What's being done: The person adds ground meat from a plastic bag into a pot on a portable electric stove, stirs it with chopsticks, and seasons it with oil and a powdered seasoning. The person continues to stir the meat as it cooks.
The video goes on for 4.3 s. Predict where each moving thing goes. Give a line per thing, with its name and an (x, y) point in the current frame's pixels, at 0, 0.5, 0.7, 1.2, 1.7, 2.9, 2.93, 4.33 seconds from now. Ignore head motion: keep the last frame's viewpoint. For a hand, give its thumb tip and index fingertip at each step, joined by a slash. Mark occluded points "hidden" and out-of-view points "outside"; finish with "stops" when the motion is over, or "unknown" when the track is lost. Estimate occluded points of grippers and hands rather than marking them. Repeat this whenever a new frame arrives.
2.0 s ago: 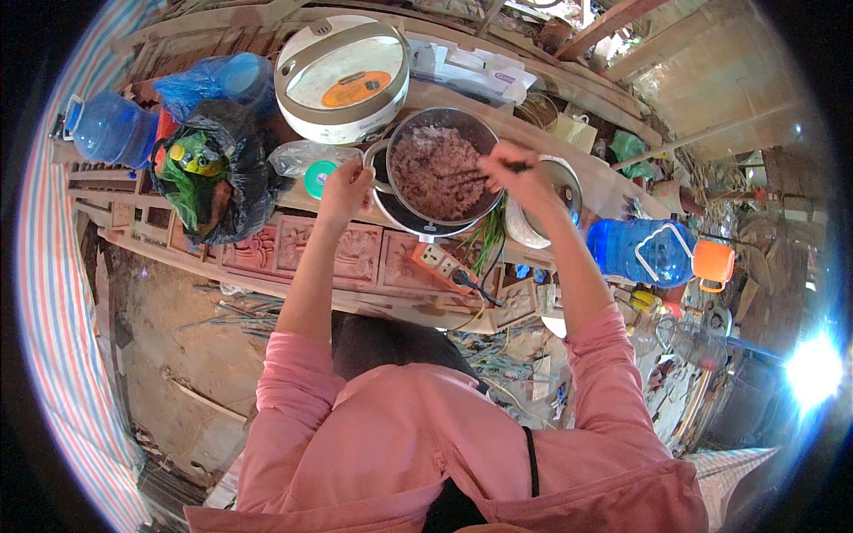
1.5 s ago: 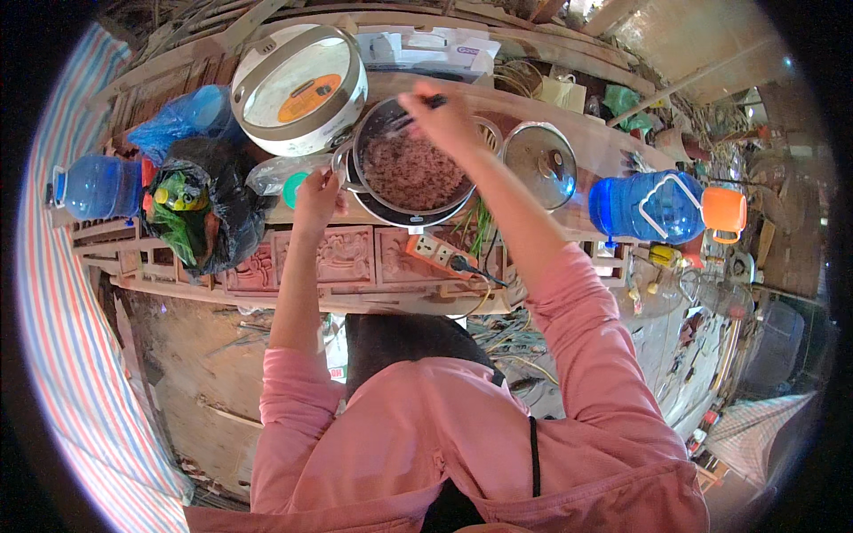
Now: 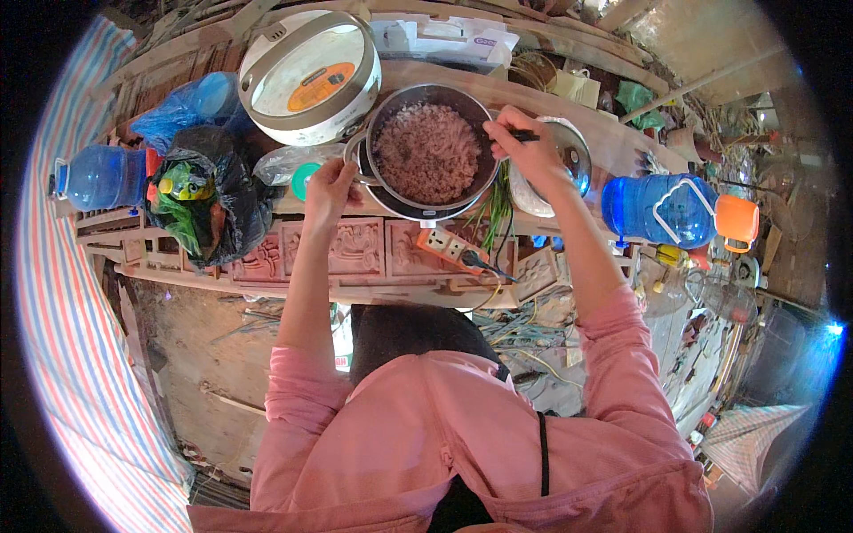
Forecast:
black chopsticks: (498, 133) (433, 161) (484, 151) (435, 179) (457, 182) (461, 193) (449, 197) (459, 186)
left hand: (351, 161)/(357, 173) (353, 160)/(357, 174) (354, 161)/(358, 174) (355, 160)/(360, 172) (357, 160)/(360, 172) (361, 165)/(363, 177) (361, 165)/(364, 177) (319, 239)/(325, 236)
right hand: (471, 140)/(482, 145) (432, 163)/(444, 163) (471, 137)/(479, 143) (441, 178)/(445, 175) (459, 180)/(462, 178) (447, 183)/(458, 184) (444, 189)/(455, 189) (460, 175)/(468, 175)

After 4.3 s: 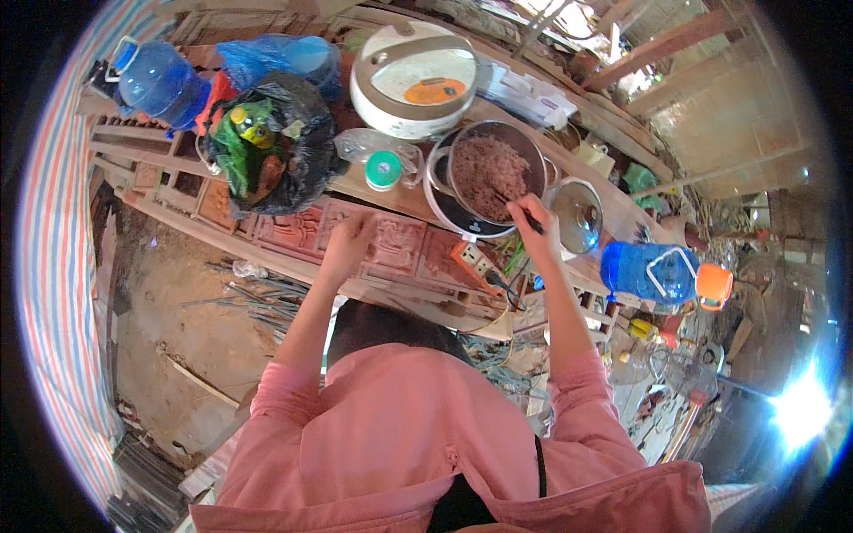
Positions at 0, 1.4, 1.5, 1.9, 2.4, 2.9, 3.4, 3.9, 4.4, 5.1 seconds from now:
black chopsticks: (517, 209) (494, 211) stops
thin pink plastic bag: (271, 173) (271, 173) (271, 173) (262, 194) (265, 164) (289, 203) (359, 270) (371, 270) (337, 263) (341, 266)
left hand: (374, 221)/(376, 222) (272, 228)/(269, 225) (270, 226)/(267, 224) (254, 211)/(256, 206) (253, 170)/(249, 151) (271, 195)/(269, 183) (334, 255)/(348, 258) (351, 255)/(357, 264) (116, 448)/(122, 443) unknown
right hand: (513, 203)/(518, 205) (273, 188)/(276, 187) (281, 169)/(286, 165) (266, 193)/(267, 189) (245, 127)/(248, 117) (289, 201)/(284, 175) (379, 259)/(375, 257) (374, 272)/(375, 259) (355, 279)/(356, 267) (361, 265)/(367, 257)

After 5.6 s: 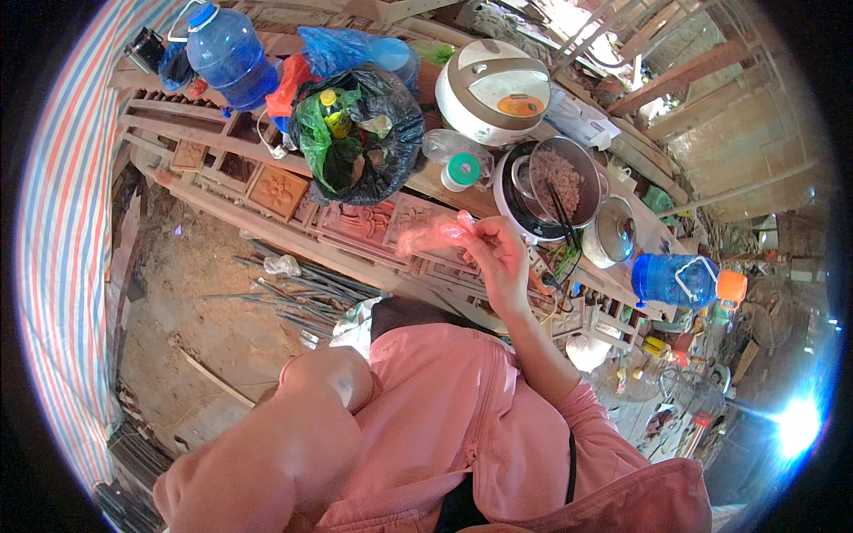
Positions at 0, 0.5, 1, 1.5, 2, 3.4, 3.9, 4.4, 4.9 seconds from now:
thin pink plastic bag: (436, 235) (446, 228) (443, 208) (405, 229) (429, 234) (432, 223) (434, 230) (419, 225) (416, 226)
orange and black seasoning packet: hidden hidden hidden hidden (422, 231) (437, 218) (436, 225) (408, 226) (413, 223)
right hand: (466, 241)/(471, 235) (455, 224)/(462, 218) (456, 218)/(468, 210) (415, 243)/(409, 236) (451, 264)/(448, 246) (446, 207)/(442, 198) (468, 240)/(469, 240) (413, 214)/(407, 204) (421, 215)/(415, 206)

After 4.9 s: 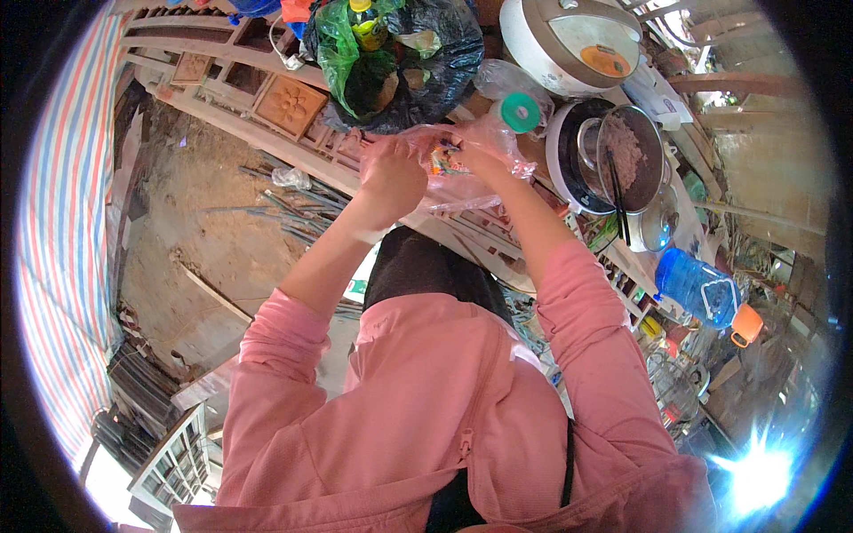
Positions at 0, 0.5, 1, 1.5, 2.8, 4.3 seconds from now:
thin pink plastic bag: (450, 168) (464, 173) (468, 150) (475, 197) (446, 174) (446, 174)
orange and black seasoning packet: (446, 160) (452, 166) (474, 185) (533, 204) (585, 266) (662, 294)
left hand: (408, 185)/(406, 175) (422, 188)/(426, 171) (434, 153)/(426, 146) (440, 148)/(461, 128) (553, 254)/(593, 219) (638, 315)/(653, 288)
right hand: (455, 150)/(450, 139) (466, 149)/(463, 140) (497, 167)/(475, 153) (564, 197)/(553, 175) (626, 288)/(631, 274) (663, 320)/(667, 283)

